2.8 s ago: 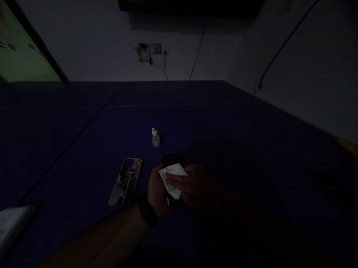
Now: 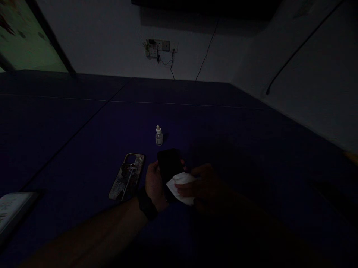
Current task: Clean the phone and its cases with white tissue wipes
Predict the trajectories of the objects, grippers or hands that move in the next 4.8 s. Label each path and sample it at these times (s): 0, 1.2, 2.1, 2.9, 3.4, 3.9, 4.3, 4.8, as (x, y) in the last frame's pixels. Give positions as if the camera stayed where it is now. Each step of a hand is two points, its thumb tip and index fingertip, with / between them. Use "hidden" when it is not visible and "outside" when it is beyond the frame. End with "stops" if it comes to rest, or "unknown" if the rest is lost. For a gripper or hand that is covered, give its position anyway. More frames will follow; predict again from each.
blue smartphone: (173, 175) hidden (180, 181) (181, 182) (180, 182) (179, 181) (179, 181) (181, 183)
white tissue wipe: (182, 187) (175, 181) (192, 160) (191, 167) (192, 159) (189, 168) (187, 169) (185, 159)
right hand: (197, 193)/(179, 189) (184, 194)/(168, 184) (198, 173)/(184, 161) (197, 177)/(182, 168) (197, 173)/(182, 160) (198, 178)/(183, 170) (197, 177)/(181, 170) (193, 172)/(178, 160)

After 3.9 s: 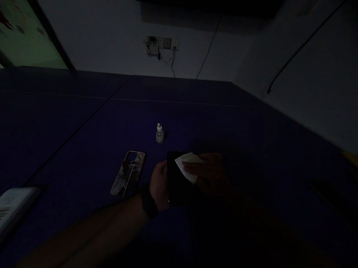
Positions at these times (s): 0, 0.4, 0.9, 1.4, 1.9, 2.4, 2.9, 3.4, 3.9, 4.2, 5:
white tissue wipe: (189, 166) (187, 167) (186, 157) (185, 159) (182, 163) (186, 158) stops
left hand: (172, 159)/(189, 158) (172, 160)/(187, 158) (176, 161)/(189, 163) (176, 162)/(185, 164) (175, 161)/(185, 163) (175, 161)/(183, 164) (176, 160)/(186, 162) stops
right hand: (198, 175)/(183, 168) (197, 175)/(182, 168) (193, 170)/(178, 158) (193, 171)/(179, 160) (190, 176)/(176, 165) (193, 170)/(179, 159) stops

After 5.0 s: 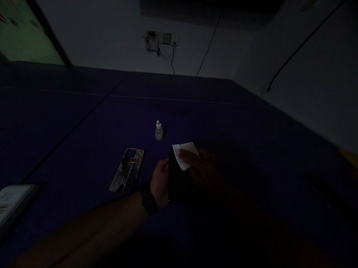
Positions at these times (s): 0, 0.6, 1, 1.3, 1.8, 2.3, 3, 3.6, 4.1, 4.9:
white tissue wipe: (185, 155) (186, 161) (186, 165) (182, 163) (189, 161) (177, 171) (178, 163) (179, 173) (193, 160) (189, 162)
left hand: (173, 158)/(186, 160) (170, 157)/(187, 156) (171, 157)/(187, 156) (171, 157)/(184, 159) (172, 157)/(188, 156) (178, 160)/(189, 158) (176, 159)/(185, 159) (172, 158)/(178, 164) (169, 155)/(186, 155) (170, 155)/(184, 153)
right hand: (191, 167)/(178, 156) (194, 170)/(178, 160) (195, 172)/(179, 166) (194, 171)/(178, 164) (198, 169)/(182, 163) (188, 178)/(172, 169) (188, 174)/(173, 162) (187, 184)/(171, 175) (200, 170)/(186, 162) (197, 174)/(182, 165)

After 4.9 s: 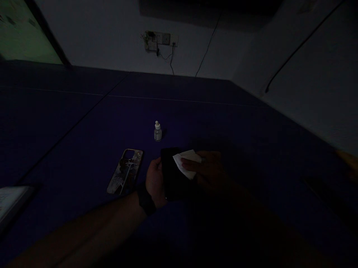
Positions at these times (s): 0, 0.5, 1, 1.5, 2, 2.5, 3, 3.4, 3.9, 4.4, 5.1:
white tissue wipe: (187, 163) (181, 167) (172, 173) (189, 162) (185, 167) (184, 165) (183, 170) (182, 180) (184, 176) (185, 169) (186, 171)
left hand: (169, 156)/(183, 154) (170, 158)/(181, 160) (170, 158)/(175, 164) (167, 156)/(183, 153) (169, 156)/(183, 156) (167, 156)/(181, 157) (168, 156)/(182, 159) (168, 157)/(187, 158) (169, 158)/(187, 158) (169, 157)/(184, 159) (171, 157)/(187, 157)
right hand: (196, 175)/(180, 166) (190, 180)/(175, 169) (183, 186)/(167, 175) (195, 173)/(184, 164) (189, 179)/(181, 171) (193, 177)/(175, 169) (192, 180)/(174, 173) (190, 185)/(173, 184) (194, 181)/(176, 181) (195, 179)/(178, 174) (192, 181)/(178, 176)

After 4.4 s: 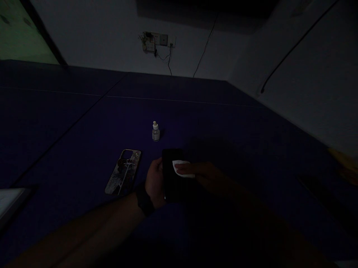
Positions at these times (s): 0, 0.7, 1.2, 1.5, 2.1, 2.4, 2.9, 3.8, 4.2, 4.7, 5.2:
white tissue wipe: (183, 168) (184, 171) (183, 173) (184, 166) (178, 171) (176, 187) (176, 177) (177, 207) (174, 186) (175, 200) (183, 182)
left hand: (167, 157)/(182, 158) (169, 157)/(185, 157) (169, 157)/(186, 158) (169, 157)/(183, 158) (170, 158)/(187, 160) (170, 159)/(186, 165) (171, 158)/(185, 163) (164, 157)/(180, 155) stops
right hand: (193, 178)/(176, 173) (190, 180)/(177, 176) (190, 182)/(176, 178) (189, 176)/(176, 168) (185, 183)/(169, 173) (184, 191)/(163, 187) (185, 186)/(164, 180) (185, 210)/(168, 214) (186, 196)/(164, 191) (185, 202)/(164, 203) (194, 189)/(174, 187)

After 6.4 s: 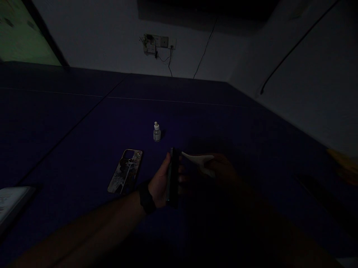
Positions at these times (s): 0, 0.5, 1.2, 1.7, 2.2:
blue smartphone: (173, 177) (177, 171) (179, 175) stops
white tissue wipe: (200, 162) (204, 155) (189, 158) stops
left hand: (169, 153)/(183, 162) (168, 151)/(184, 157) (172, 154)/(190, 161) (172, 154)/(189, 160) (171, 154)/(185, 156)
right hand: (199, 163)/(194, 164) (205, 157)/(201, 160) (197, 168)/(181, 158) (199, 166)/(183, 156) (200, 166)/(183, 156)

